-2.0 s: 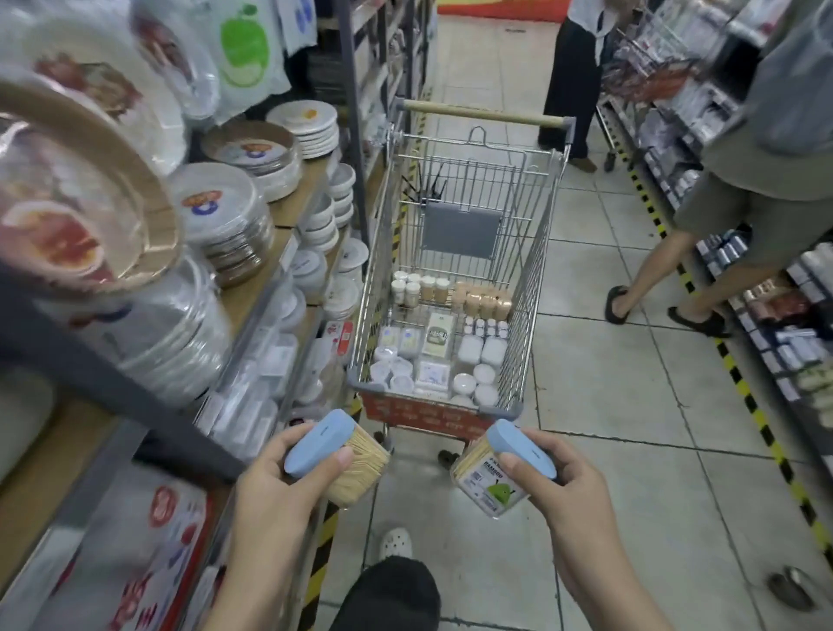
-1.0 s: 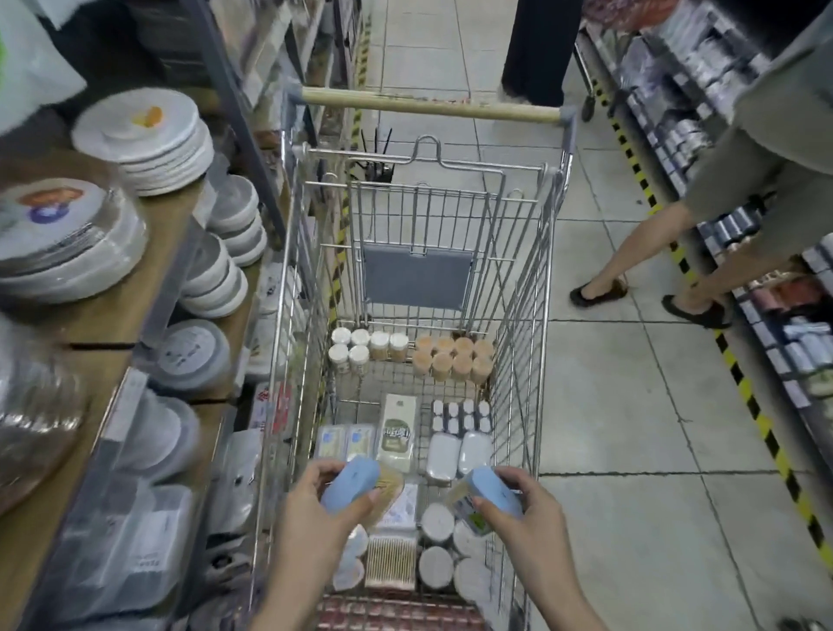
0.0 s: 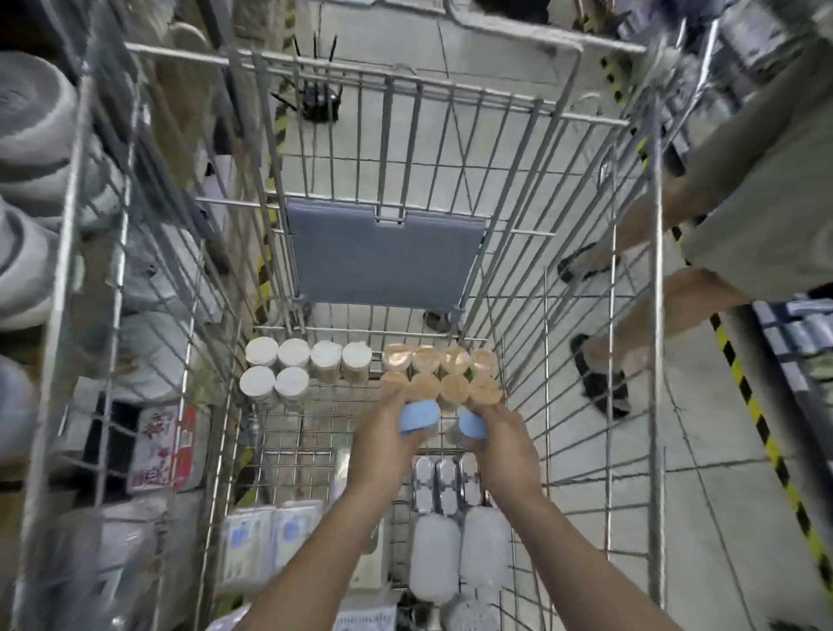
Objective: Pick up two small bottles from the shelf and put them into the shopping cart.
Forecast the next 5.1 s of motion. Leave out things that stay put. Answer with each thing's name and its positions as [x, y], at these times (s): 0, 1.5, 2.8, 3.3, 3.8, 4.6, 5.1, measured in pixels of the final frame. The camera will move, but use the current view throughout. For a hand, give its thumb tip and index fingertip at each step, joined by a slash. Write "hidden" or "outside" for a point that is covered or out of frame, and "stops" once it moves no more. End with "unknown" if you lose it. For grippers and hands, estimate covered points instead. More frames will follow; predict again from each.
blue-lidded toothpick box: [419, 418] [449, 459] stops
left hand: [430, 431]/[426, 401] [352, 613]/[372, 592] unknown
right hand: [485, 438]/[472, 394] outside/[485, 594] unknown

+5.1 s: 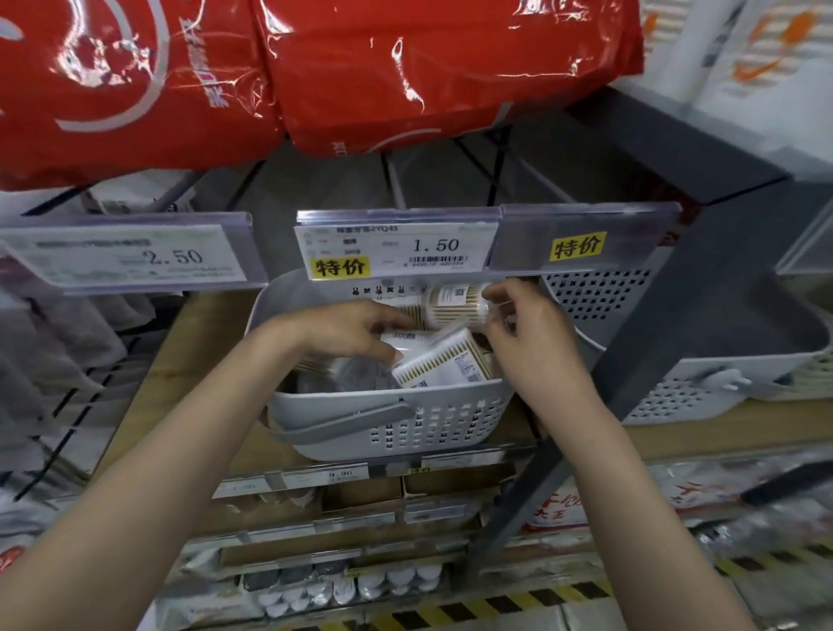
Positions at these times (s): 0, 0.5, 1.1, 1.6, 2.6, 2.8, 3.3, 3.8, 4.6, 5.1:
white plastic floss pick bottle: [406, 343] [358, 303] [325, 293] [375, 332] outside outside outside outside outside outside
round clear cotton swab jar: [459, 306] [460, 312] [450, 315] [476, 324] outside outside outside outside outside outside
left hand: [397, 358]/[419, 325] [353, 302]/[354, 277] [329, 296]/[347, 269] [392, 396]/[380, 293] outside outside outside outside outside outside
right hand: [493, 311]/[483, 290] [480, 321]/[472, 287] [461, 336]/[470, 292] [458, 360]/[493, 290] outside outside outside outside outside outside

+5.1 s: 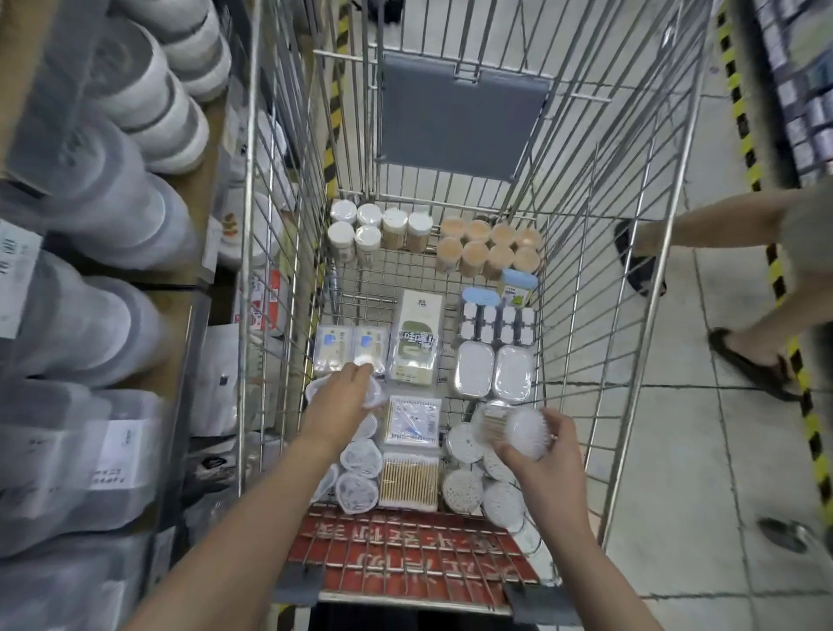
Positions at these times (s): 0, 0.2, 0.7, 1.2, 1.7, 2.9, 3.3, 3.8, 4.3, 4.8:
round clear cotton swab jar: [513, 429] [504, 422] [476, 408] [474, 412] [505, 412] [515, 426] [515, 426] hidden hidden hidden
left hand: [365, 405]/[370, 365] [364, 403]/[369, 358] [368, 405]/[373, 359] [374, 406]/[367, 363] [372, 406]/[365, 363] [355, 529]/[358, 483] outside unknown
right hand: [498, 443]/[535, 405] [487, 432]/[522, 395] [457, 414]/[487, 377] [458, 418]/[490, 388] [472, 421]/[486, 419] [512, 555]/[504, 510] outside unknown

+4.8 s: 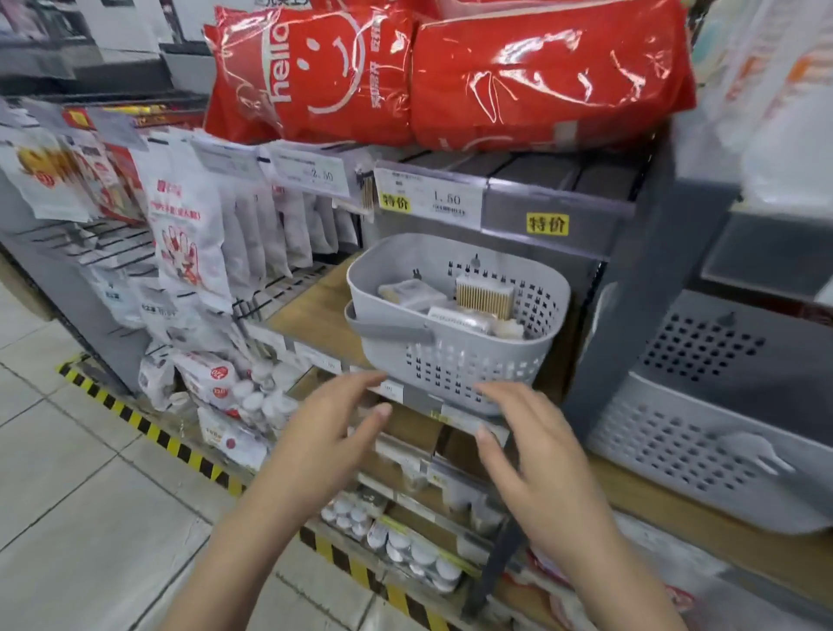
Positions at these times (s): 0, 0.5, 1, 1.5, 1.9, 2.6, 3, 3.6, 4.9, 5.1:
white plastic floss pick bottle: hidden hidden hidden [483, 355] [483, 355] [483, 355] [478, 333] [470, 293] outside outside
flat cotton swab pack with cartoon label: [461, 319] [461, 319] [451, 321] [514, 299] [517, 298] [513, 290] [520, 292] [533, 289] hidden hidden
left hand: [389, 388]/[393, 353] [391, 281]/[378, 308] [393, 278]/[381, 305] [434, 309]/[450, 305] [478, 353]/[497, 340] [491, 351]/[499, 354] [501, 366]/[488, 357] [464, 301]/[485, 277] unknown
right hand: [476, 412]/[466, 371] [482, 308]/[481, 306] [449, 332]/[468, 307] [539, 282]/[547, 276] [543, 278]/[553, 269] [534, 275]/[544, 278] [536, 277]/[552, 270] [532, 273]/[547, 278] unknown

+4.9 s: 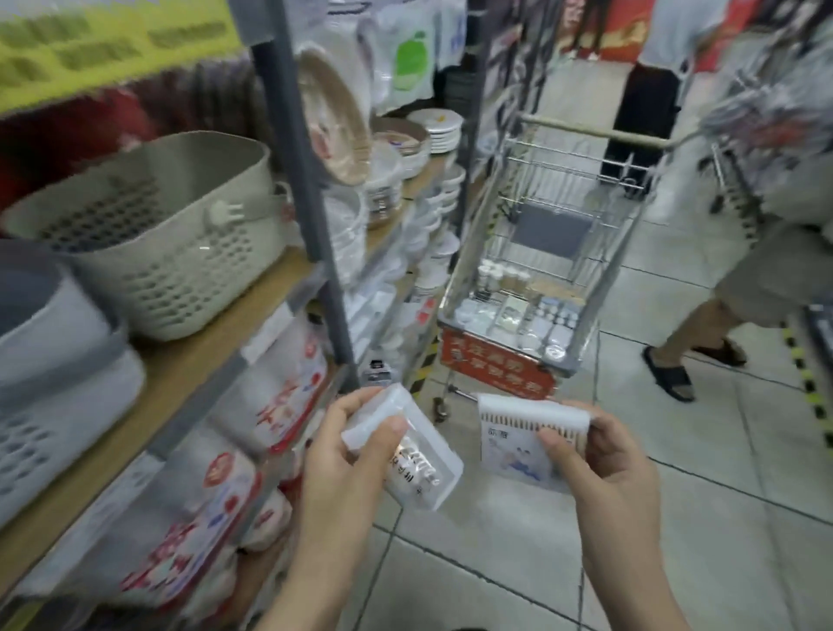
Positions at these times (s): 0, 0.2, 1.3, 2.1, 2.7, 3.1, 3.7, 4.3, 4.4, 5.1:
white plastic floss pick bottle: [404, 446] [437, 388] [485, 248] [478, 287] [476, 293] [493, 297] [481, 293] [468, 303] [467, 305] [467, 311]
flat cotton swab pack with cartoon label: [531, 442] [551, 403] [540, 316] [494, 366] stops
left hand: [407, 424]/[396, 397] [430, 366]/[429, 352] [489, 253]/[479, 240] [480, 293]/[473, 280] [481, 288]/[473, 277] [482, 292]/[473, 288] [480, 327]/[467, 313] [477, 325]/[467, 310] [480, 328]/[470, 312] [475, 332]/[470, 315]
right hand: [542, 432]/[551, 415] [561, 391]/[569, 379] [549, 306]/[552, 301] [510, 356]/[514, 352] [485, 300]/[476, 293] [488, 300]/[495, 293] [471, 298]/[481, 289] [466, 307]/[468, 297] [465, 309]/[467, 300] [489, 316]/[491, 316]

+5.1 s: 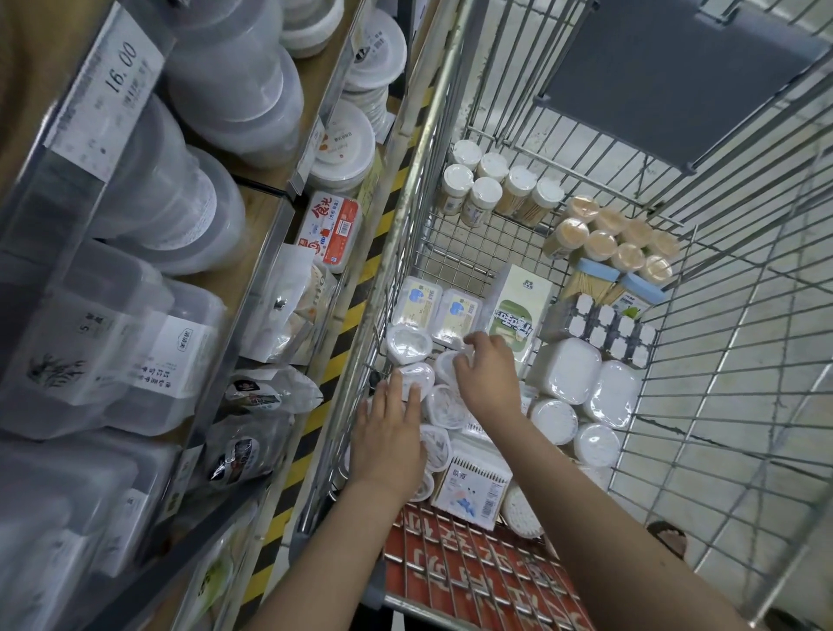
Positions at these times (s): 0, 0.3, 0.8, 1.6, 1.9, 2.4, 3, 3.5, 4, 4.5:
left hand: [423, 428]/[414, 368] [418, 414]/[409, 364] [424, 472]/[413, 459] outside unknown
right hand: [461, 355]/[465, 339] [458, 377]/[465, 360] [494, 438]/[497, 419] outside unknown

